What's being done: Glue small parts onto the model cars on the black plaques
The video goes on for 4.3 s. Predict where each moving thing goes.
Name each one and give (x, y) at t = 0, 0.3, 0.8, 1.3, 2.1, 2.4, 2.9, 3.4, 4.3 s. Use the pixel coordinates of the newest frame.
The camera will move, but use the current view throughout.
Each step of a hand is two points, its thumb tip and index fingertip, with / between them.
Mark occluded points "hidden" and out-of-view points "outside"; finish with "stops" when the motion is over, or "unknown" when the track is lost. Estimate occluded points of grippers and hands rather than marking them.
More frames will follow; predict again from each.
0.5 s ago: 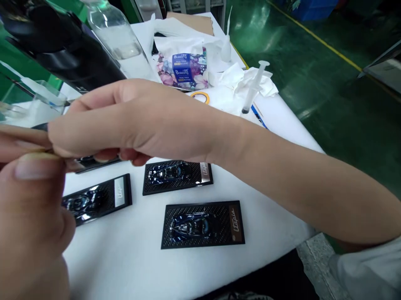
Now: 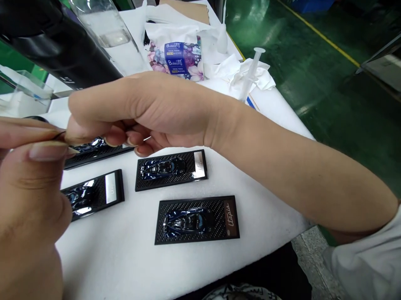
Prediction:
model car on black plaque: (94, 150) (94, 150) (82, 154) (89, 151) (82, 149) (84, 149) (84, 149) (74, 152) (70, 150)
right hand: (83, 127)/(85, 137) (28, 150)/(61, 159) (121, 159)/(95, 134) (116, 163)/(101, 145) (117, 160)/(105, 151) (116, 158)/(103, 150) (117, 164)/(101, 151) (117, 160)/(109, 155) (116, 166)/(105, 153)

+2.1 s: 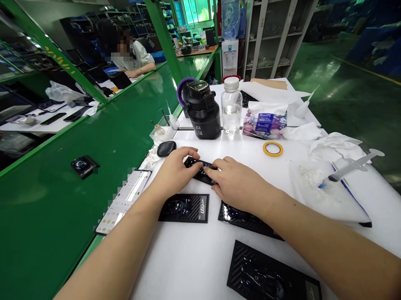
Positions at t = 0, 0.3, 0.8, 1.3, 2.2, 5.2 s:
model car on black plaque: (84, 166) (84, 166) (84, 166) (84, 166) (84, 166) outside
left hand: (201, 164)/(199, 161) (202, 166)/(199, 157) (202, 167)/(195, 154) (200, 166)/(197, 152) (202, 166)/(198, 153) outside

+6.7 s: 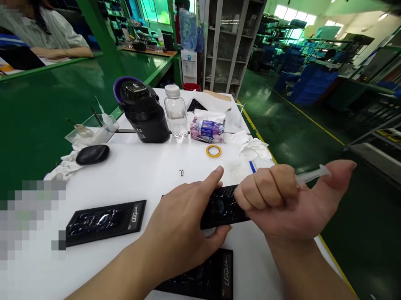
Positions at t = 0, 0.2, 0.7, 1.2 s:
clear glue syringe: (301, 178) (296, 179) (291, 184) (289, 189)
right hand: (366, 158)/(294, 201) (350, 155)/(290, 201) (343, 160)/(284, 207) (343, 167)/(284, 212)

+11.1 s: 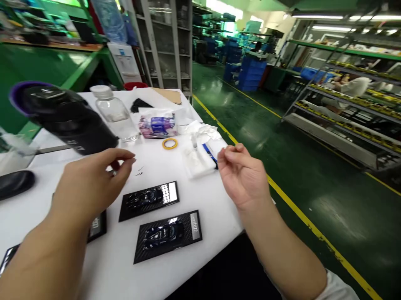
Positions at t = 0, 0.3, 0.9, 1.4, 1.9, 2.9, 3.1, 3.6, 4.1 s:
model car on black plaque: (168, 236) (168, 236) (169, 237) (153, 244) stops
model car on black plaque: (149, 200) (149, 200) (149, 200) (149, 200) (149, 200) (149, 200) (149, 200) (149, 200) (162, 197)
left hand: (140, 161)/(144, 158) (142, 159)/(145, 158) (127, 187)/(126, 192) (142, 159)/(142, 160) (151, 170)/(150, 171) (155, 180)/(153, 186) (155, 182)/(152, 191) (99, 202)/(101, 204) (157, 194)/(159, 197)

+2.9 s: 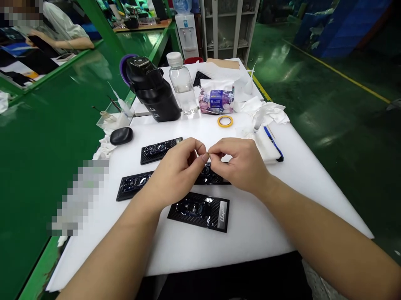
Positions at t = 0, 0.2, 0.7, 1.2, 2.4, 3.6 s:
left hand: (208, 155)/(204, 161) (209, 157)/(204, 165) (163, 165)/(164, 167) (206, 168)/(207, 172) (206, 167)/(198, 157) (204, 167)/(194, 152)
right hand: (214, 157)/(211, 165) (210, 160)/(209, 166) (218, 164)/(211, 156) (221, 189)/(214, 171) (223, 184)/(212, 177) (223, 186)/(212, 177)

